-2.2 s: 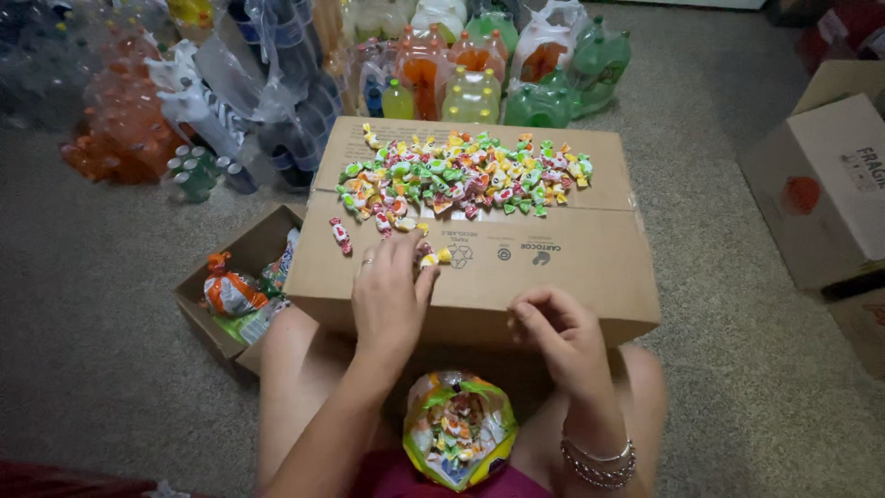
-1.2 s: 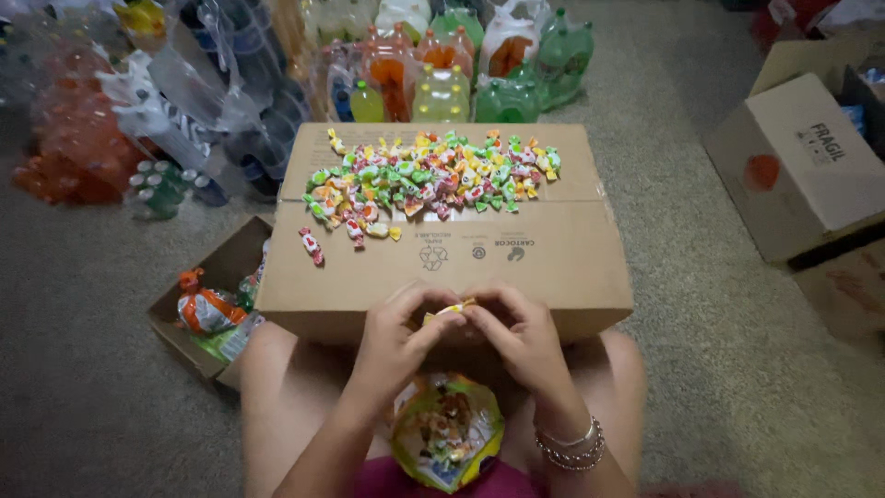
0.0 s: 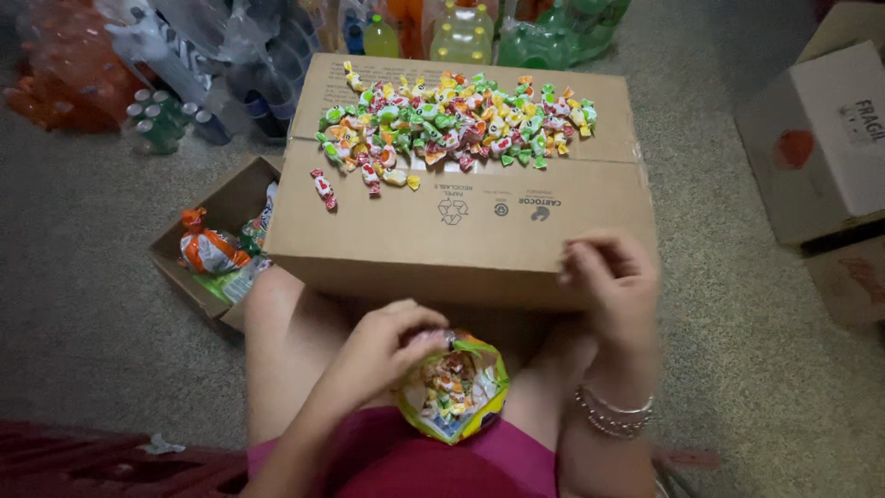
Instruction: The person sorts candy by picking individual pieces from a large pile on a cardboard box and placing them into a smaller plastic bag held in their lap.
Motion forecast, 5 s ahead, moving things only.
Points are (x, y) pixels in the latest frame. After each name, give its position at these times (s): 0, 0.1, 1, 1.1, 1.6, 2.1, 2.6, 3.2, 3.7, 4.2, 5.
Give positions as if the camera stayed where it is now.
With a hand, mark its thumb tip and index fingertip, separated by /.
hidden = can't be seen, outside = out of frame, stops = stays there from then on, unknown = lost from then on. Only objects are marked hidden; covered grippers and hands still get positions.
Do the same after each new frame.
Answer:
red and white wrapped candy: (440, 339) (445, 323) (453, 297) (458, 321) hidden hidden hidden hidden hidden hidden hidden
red and white wrapped candy: (322, 190) (322, 190) (322, 190) (322, 190) (322, 190) (331, 191) (460, 290) (453, 309) hidden hidden hidden
red and white wrapped candy: (371, 177) (371, 177) (371, 177) (371, 177) (371, 177) (371, 177) (371, 177) (371, 177) (371, 177) (367, 180) (477, 294)
left hand: (445, 343)/(447, 329) (442, 326)/(459, 312) (434, 307)/(439, 282) (439, 320)/(447, 310) (414, 326)/(419, 319) (334, 200)/(320, 207) (445, 297)/(445, 299) (432, 304)/(440, 309) (430, 332)/(434, 320) (387, 195)/(356, 189) (461, 306)/(461, 307)
right hand: (572, 248)/(570, 248) (518, 275)/(515, 267) (479, 296)/(473, 307) (490, 283)/(480, 291) (520, 270)/(511, 273) (516, 272)/(505, 272) (477, 292)/(476, 276) (510, 269)/(492, 266) (545, 260)/(532, 258) (534, 266)/(520, 264) (495, 282)/(486, 281)

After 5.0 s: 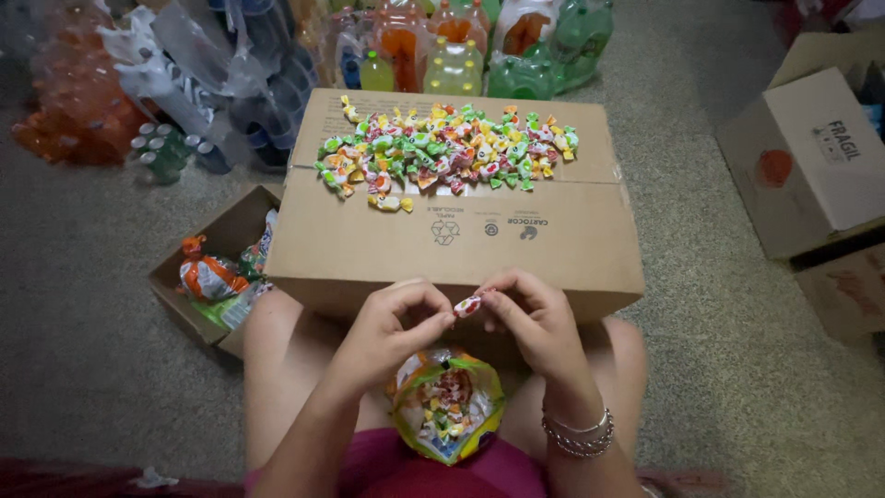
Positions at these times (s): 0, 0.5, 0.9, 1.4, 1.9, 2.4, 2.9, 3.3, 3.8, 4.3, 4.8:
red and white wrapped candy: (467, 306) (461, 367) hidden hidden hidden hidden hidden hidden hidden hidden hidden
yellow wrapped candy: (390, 203) (390, 203) (390, 203) (395, 201) (472, 291) (465, 308) hidden hidden hidden hidden hidden
orange and white wrapped candy: (380, 184) (380, 184) (380, 184) (380, 184) (380, 184) (380, 184) (380, 184) (380, 184) (413, 224) (467, 317) (465, 317)
left hand: (452, 318)/(452, 318) (443, 376)/(439, 376) (428, 331)/(432, 321) (392, 222)/(388, 206) (459, 299)/(462, 284) (446, 310)/(452, 304) (429, 359)/(429, 348) (394, 232)/(383, 229) (404, 242)/(403, 241) (457, 333)/(457, 328) (455, 337)/(456, 328)
right hand: (485, 295)/(476, 293) (531, 270)/(524, 279) (540, 267)/(533, 276) (522, 278)/(515, 284) (489, 290)/(486, 286) (491, 291)/(481, 275) (531, 268)/(521, 259) (524, 272)/(513, 264) (514, 275)/(502, 264) (482, 295)/(479, 292) (483, 295)/(481, 282)

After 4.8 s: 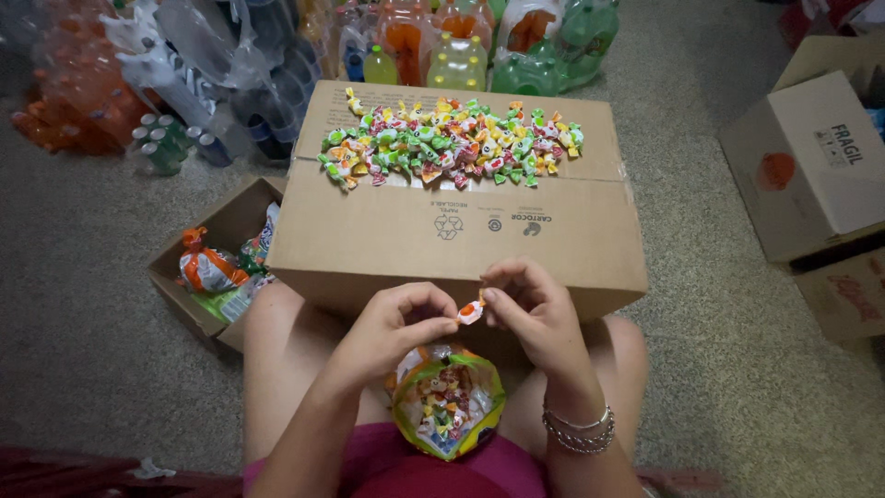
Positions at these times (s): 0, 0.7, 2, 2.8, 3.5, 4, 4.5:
green wrapped candy: (333, 170) (333, 170) (461, 292) hidden hidden hidden hidden
green wrapped candy: hidden hidden (404, 175) (404, 175) (405, 172) (481, 274) (466, 290)
left hand: (459, 333)/(460, 324) (428, 302)/(433, 286) (448, 291)/(452, 283) (440, 360)/(441, 344) (404, 186)/(391, 194) (457, 284)/(457, 280) (452, 298)/(452, 297)
right hand: (488, 291)/(486, 278) (527, 273)/(516, 257) (481, 290)/(477, 285) (545, 264)/(536, 270) (530, 270)/(521, 274) (492, 282)/(488, 263) (484, 287)/(479, 284)

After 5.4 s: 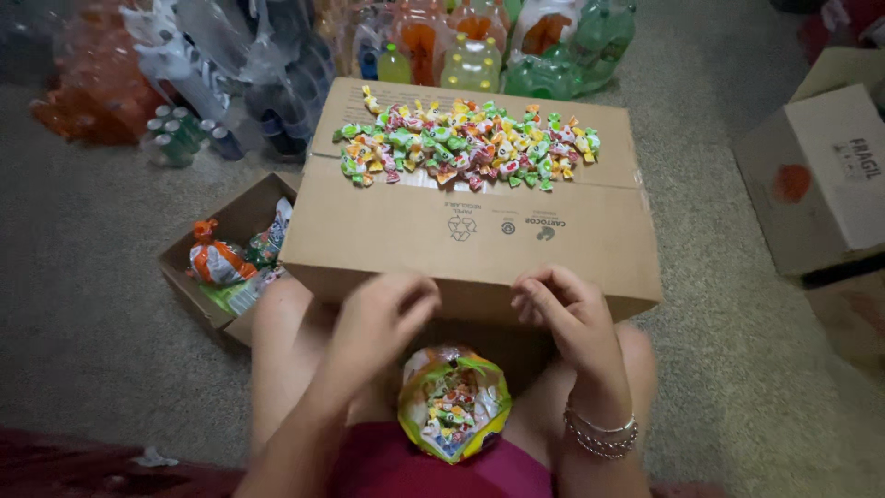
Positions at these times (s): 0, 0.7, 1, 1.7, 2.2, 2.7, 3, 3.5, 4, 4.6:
orange and white wrapped candy: (350, 169) (365, 190) (471, 282) (474, 297) hidden hidden hidden hidden hidden hidden
green wrapped candy: hidden hidden hidden hidden (447, 322) (451, 300) (462, 293) (458, 298) hidden hidden
left hand: (437, 302)/(440, 291) (367, 195)/(363, 189) (463, 286)/(468, 271) (458, 299)/(458, 299) (459, 329)/(462, 314) (448, 290)/(435, 276) (446, 295)/(442, 282) (439, 292)/(440, 298) (440, 378)/(437, 368) (444, 183)/(450, 163)
right hand: (525, 283)/(514, 289) (530, 282)/(517, 285) (485, 296)/(480, 280) (497, 290)/(494, 304) (516, 279)/(509, 288) (458, 319)/(452, 320) (476, 306)/(472, 309) (485, 304)/(472, 305) (520, 286)/(506, 280) (520, 288)/(505, 283)

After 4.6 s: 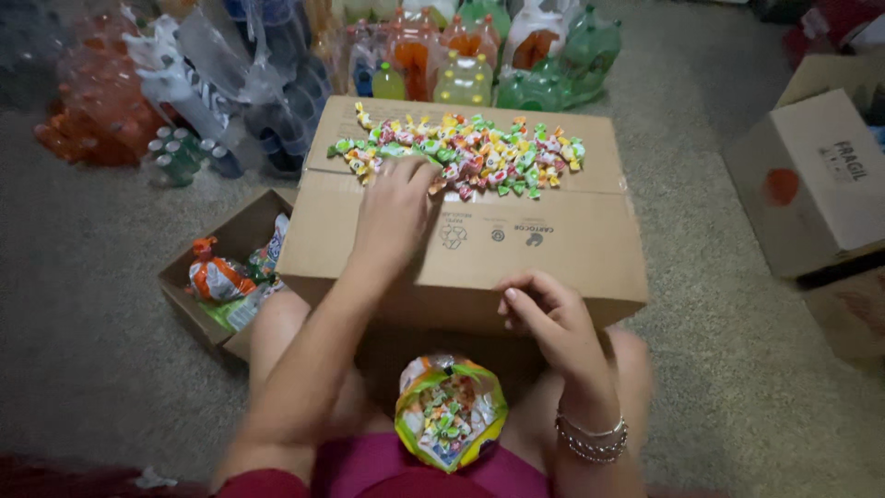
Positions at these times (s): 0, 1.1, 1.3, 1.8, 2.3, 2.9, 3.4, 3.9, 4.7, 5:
green wrapped candy: hidden (478, 332) (463, 384) hidden hidden hidden hidden hidden hidden hidden
red and white wrapped candy: hidden hidden hidden hidden (490, 215) (497, 319) hidden hidden hidden hidden
green wrapped candy: hidden hidden hidden hidden hidden hidden hidden hidden (452, 179) (485, 269)
left hand: (434, 193)/(440, 174) (467, 343)/(472, 334) (445, 389)/(444, 374) (454, 215)/(449, 194) (492, 226)/(496, 222) (489, 324)/(500, 314) (451, 335)/(445, 332) (442, 184)/(435, 179) (431, 190)/(436, 185) (468, 278)/(468, 269)
right hand: (510, 292)/(496, 288) (501, 301)/(494, 296) (519, 290)/(510, 286) (523, 290)/(514, 287) (536, 274)/(530, 256) (529, 275)/(514, 278) (538, 272)/(528, 282) (539, 274)/(526, 278) (529, 271)/(516, 277) (510, 290)/(521, 244)

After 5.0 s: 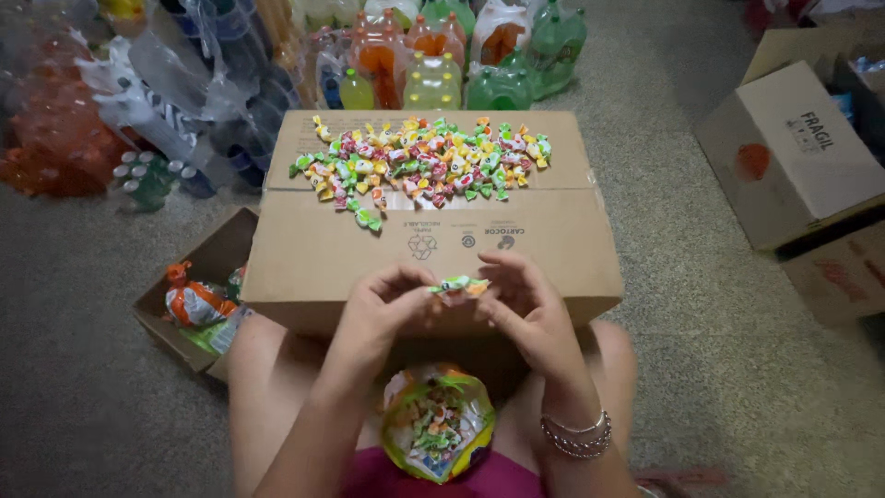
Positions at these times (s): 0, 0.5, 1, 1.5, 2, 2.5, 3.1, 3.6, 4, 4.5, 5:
green wrapped candy: (454, 284) (442, 301) (404, 314) (426, 327) (428, 328) hidden hidden hidden hidden hidden hidden
orange and white wrapped candy: (463, 293) (443, 318) hidden hidden hidden hidden hidden hidden hidden hidden hidden
left hand: (436, 294)/(437, 284) (424, 311)/(423, 302) (380, 319)/(382, 311) (425, 339)/(418, 324) (411, 330)/(411, 326) (426, 397)/(435, 366) (445, 376)/(451, 371) (432, 335)/(424, 335) (465, 364)/(462, 360) (573, 478)/(575, 426) (550, 454)/(551, 384)
right hand: (480, 304)/(487, 255) (468, 308)/(464, 308) (430, 382)/(424, 362) (445, 327)/(446, 319) (454, 323)/(441, 312) (488, 286)/(474, 280) (460, 284)/(464, 271) (468, 284)/(467, 278) (546, 260)/(531, 264) (526, 308)/(508, 316) (466, 288)/(457, 294)

